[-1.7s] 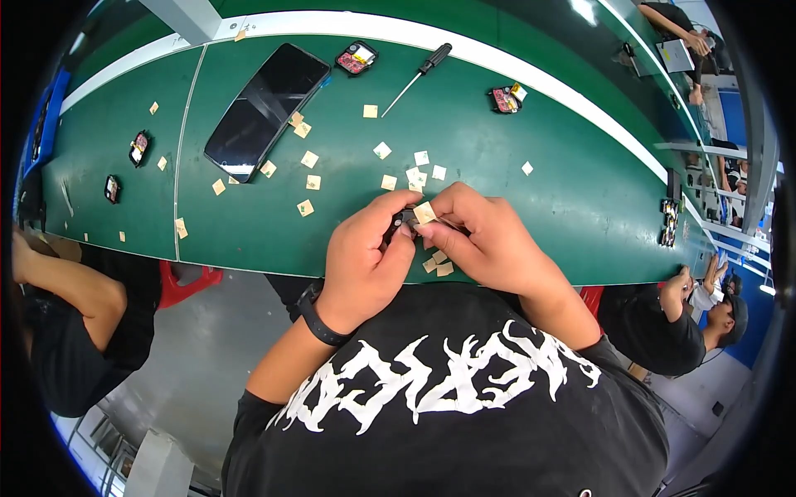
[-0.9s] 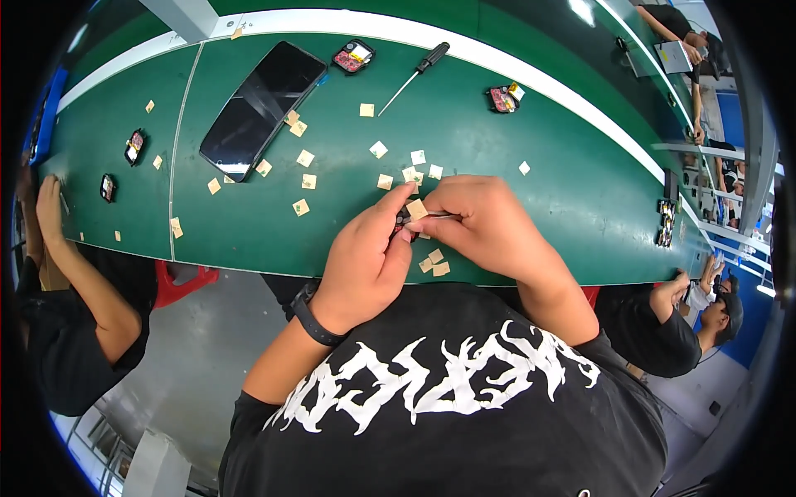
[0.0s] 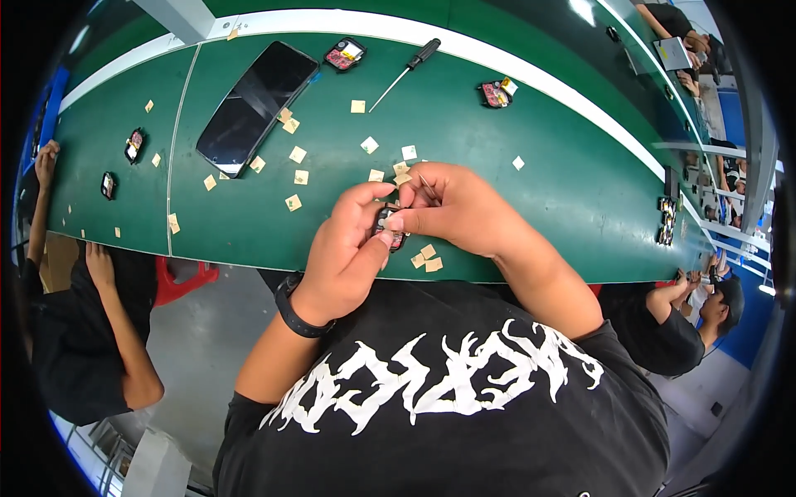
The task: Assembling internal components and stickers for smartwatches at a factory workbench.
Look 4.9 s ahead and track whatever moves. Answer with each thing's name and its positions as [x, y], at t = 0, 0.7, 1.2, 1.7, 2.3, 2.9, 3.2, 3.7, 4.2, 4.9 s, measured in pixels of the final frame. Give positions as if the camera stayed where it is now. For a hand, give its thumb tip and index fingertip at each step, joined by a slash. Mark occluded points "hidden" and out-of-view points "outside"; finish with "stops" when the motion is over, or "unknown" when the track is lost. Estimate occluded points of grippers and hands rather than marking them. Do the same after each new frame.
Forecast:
open black smartwatch case with battery: [389, 227] [366, 218] [367, 218] [173, 203] [139, 192] [131, 180] stops
open black smartwatch case with battery: [496, 93] [496, 93] [496, 93] [496, 93] [507, 120] [391, 226] [382, 216] [374, 221] [371, 203] [373, 208]
metal tweezers: [420, 189] [421, 208] [428, 210] [523, 112] hidden hidden hidden [433, 212] [412, 220] [419, 237]
left hand: [383, 233]/[388, 187] [368, 213]/[366, 193] [371, 214]/[365, 193] [183, 197]/[174, 174] [142, 193]/[135, 180] [378, 231]/[381, 186] [378, 230]/[379, 195] [375, 228]/[379, 198] [368, 219]/[363, 180] [370, 220]/[370, 188]
right hand: [395, 223]/[405, 213] [390, 222]/[382, 213] [392, 223]/[388, 217] [501, 126]/[514, 87] [489, 137]/[505, 105] [394, 251]/[386, 203] [440, 196]/[432, 184] [432, 220]/[431, 201] [406, 230]/[408, 234] [396, 224]/[401, 222]

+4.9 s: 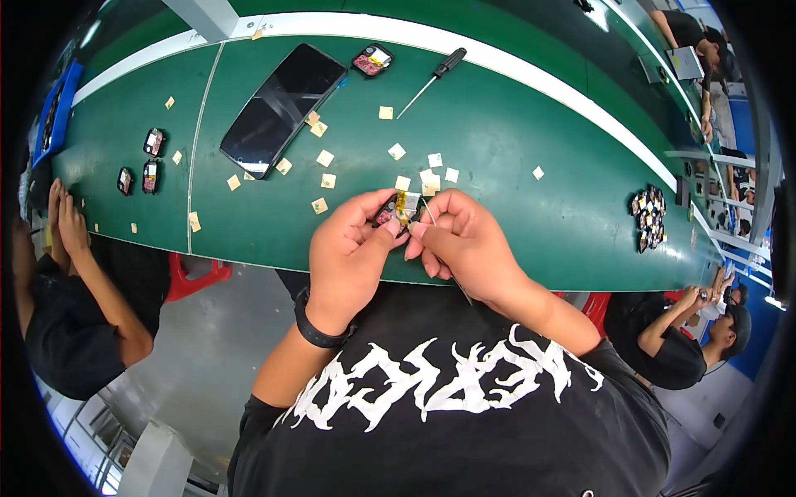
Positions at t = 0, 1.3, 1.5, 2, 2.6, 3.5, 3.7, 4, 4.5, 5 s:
open black smartwatch case with battery: [398, 212] [399, 214] [396, 215] [397, 219] [386, 210] [169, 204] [165, 188] stops
pile of open smartwatch cases: [648, 216] [648, 216] [648, 216] [648, 216] [648, 216] [648, 216] [648, 216] [648, 216] [630, 211] [624, 210]
metal tweezers: [442, 242] [444, 223] [445, 224] [448, 195] [454, 194] hidden hidden hidden hidden hidden
left hand: [395, 224]/[395, 193] [397, 219]/[400, 197] [398, 219]/[400, 200] [395, 232]/[396, 209] [387, 221]/[386, 193] [169, 204]/[160, 193] [150, 191]/[138, 183] [201, 182]/[196, 171] [415, 249]/[425, 238] [587, 274]/[623, 221]
right hand: [420, 229]/[425, 227] [428, 226]/[427, 220] [420, 225]/[418, 213] [409, 216]/[428, 210] [429, 196]/[434, 203] [444, 76]/[444, 66] [553, 126]/[547, 121] [653, 212]/[646, 221] [658, 202]/[657, 195] [638, 188]/[638, 180]

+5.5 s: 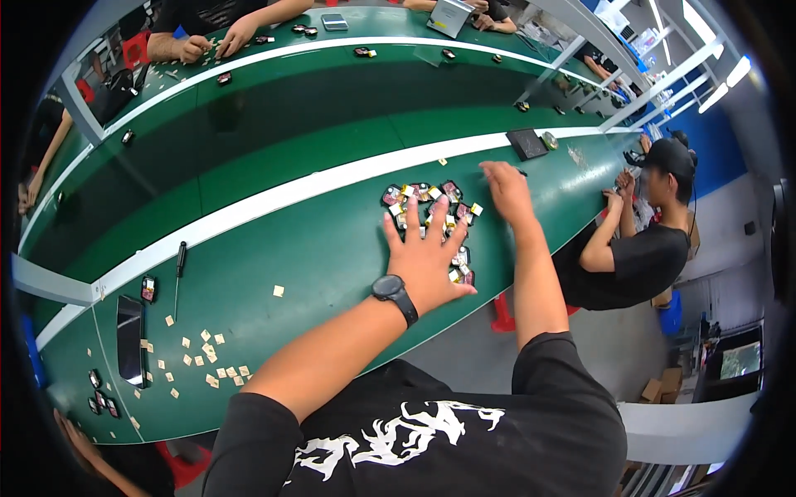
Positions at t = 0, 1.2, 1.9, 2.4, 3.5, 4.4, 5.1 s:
open black smartwatch case with battery: hidden hidden hidden hidden hidden [225, 389] [197, 370]
pile of open smartwatch cases: [432, 227] [413, 228] [301, 265] [237, 294] stops
metal tweezers: hidden [428, 187] [295, 220] hidden hidden [256, 383] [237, 376]
left hand: [469, 289]/[462, 223] [450, 279]/[437, 220] [346, 313]/[315, 252] [286, 350]/[253, 294] [286, 392]/[275, 368] [225, 398]/[220, 362] [195, 379]/[188, 365]
right hand: [486, 171]/[483, 166] [418, 188]/[418, 179] [289, 227]/[278, 210] [319, 183]/[323, 160] [520, 168]/[534, 183] [256, 404]/[224, 362] [233, 389]/[239, 389]

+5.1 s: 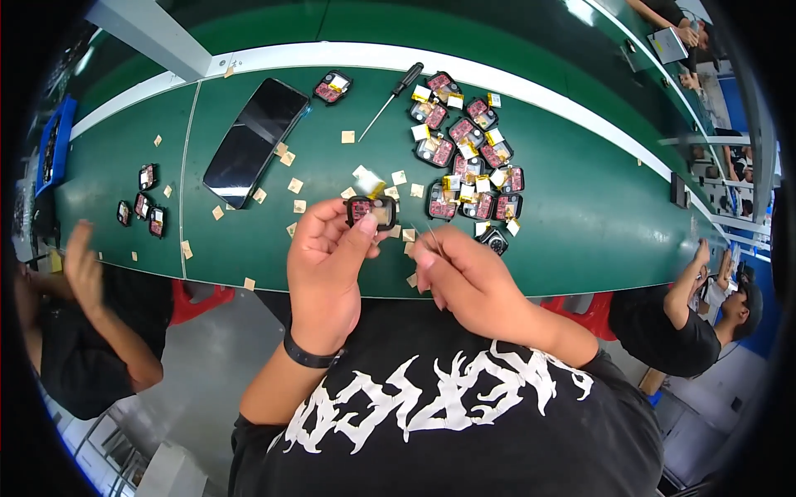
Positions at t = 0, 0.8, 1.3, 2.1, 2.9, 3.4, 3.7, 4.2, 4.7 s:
open black smartwatch case with battery: [371, 212] [373, 214] [368, 213] [366, 220] [366, 220] [366, 218] [365, 224] [384, 236] [390, 271]
metal tweezers: [434, 245] [396, 222] [399, 229] [414, 207] [410, 220] [408, 214] [418, 203] [418, 210] [437, 256]
left hand: [364, 224]/[354, 200] [370, 221]/[356, 212] [361, 215]/[351, 197] [368, 221]/[366, 204] [372, 222]/[367, 213] [370, 226]/[368, 210] [363, 232]/[367, 211] [377, 253]/[390, 226] [365, 294]/[380, 252]
right hand: [423, 258]/[419, 260] [388, 233]/[393, 239] [393, 235]/[391, 237] [389, 224]/[394, 218] [394, 229]/[401, 224] [386, 225]/[392, 221] [382, 223]/[396, 220] [391, 230]/[404, 234] [400, 272]/[413, 264]

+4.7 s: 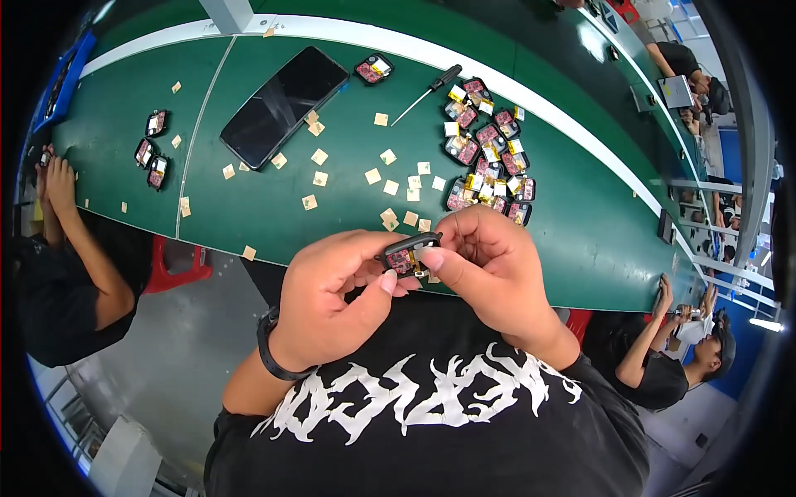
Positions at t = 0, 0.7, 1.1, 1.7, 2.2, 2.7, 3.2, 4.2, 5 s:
open black smartwatch case with battery: [412, 255] [399, 246] [383, 248] [152, 168] [159, 171] stops
open black smartwatch case with battery: [500, 246] [500, 246] [500, 246] [500, 246] [500, 246] [504, 251] [501, 275] [475, 268] [409, 231]
metal tweezers: [463, 245] [406, 289] [385, 286] [528, 238] [510, 252] [509, 258] [511, 283] [489, 274] [468, 242]
left hand: [388, 273]/[406, 234] [376, 263]/[392, 232] [365, 260]/[382, 239] [138, 160]/[149, 162] [120, 144]/[119, 137] [283, 182]/[276, 156] [323, 161]/[322, 146] [396, 214]/[394, 179] [410, 242]/[413, 208]
right hand: [426, 255]/[436, 250] [415, 286]/[401, 271] [397, 282]/[386, 270] [512, 242]/[517, 230] [483, 273]/[515, 246] [491, 268]/[513, 251] [486, 294]/[499, 283] [472, 285]/[473, 280] [452, 238]/[458, 251]

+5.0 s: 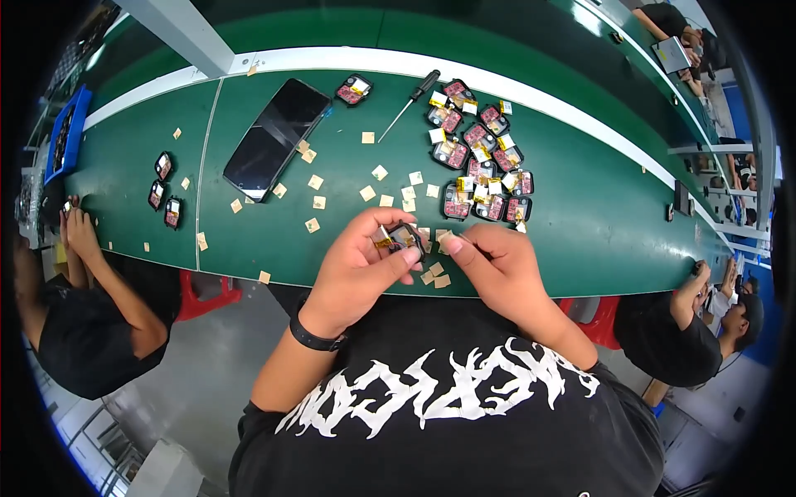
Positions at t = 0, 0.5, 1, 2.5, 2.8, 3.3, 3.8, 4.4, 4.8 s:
metal tweezers: [466, 245] [453, 248] [429, 245] [434, 249] [452, 239] [451, 238] [455, 221] [445, 227] [447, 240]
small tan sticker backing square: hidden hidden hidden [425, 254] [444, 232] [442, 230] [443, 206] hidden hidden
left hand: [409, 251]/[409, 218] [402, 253]/[405, 219] [402, 251]/[403, 220] [402, 246]/[413, 226] [402, 246]/[410, 226] [402, 248]/[408, 222] [399, 258]/[407, 220] stops
right hand: [449, 243]/[459, 254] [445, 255]/[452, 246] [419, 256]/[432, 259] [439, 248]/[418, 238] [429, 254]/[437, 249] [419, 249]/[425, 249] [417, 243]/[423, 240] [405, 247]/[418, 247] [409, 255]/[422, 248]

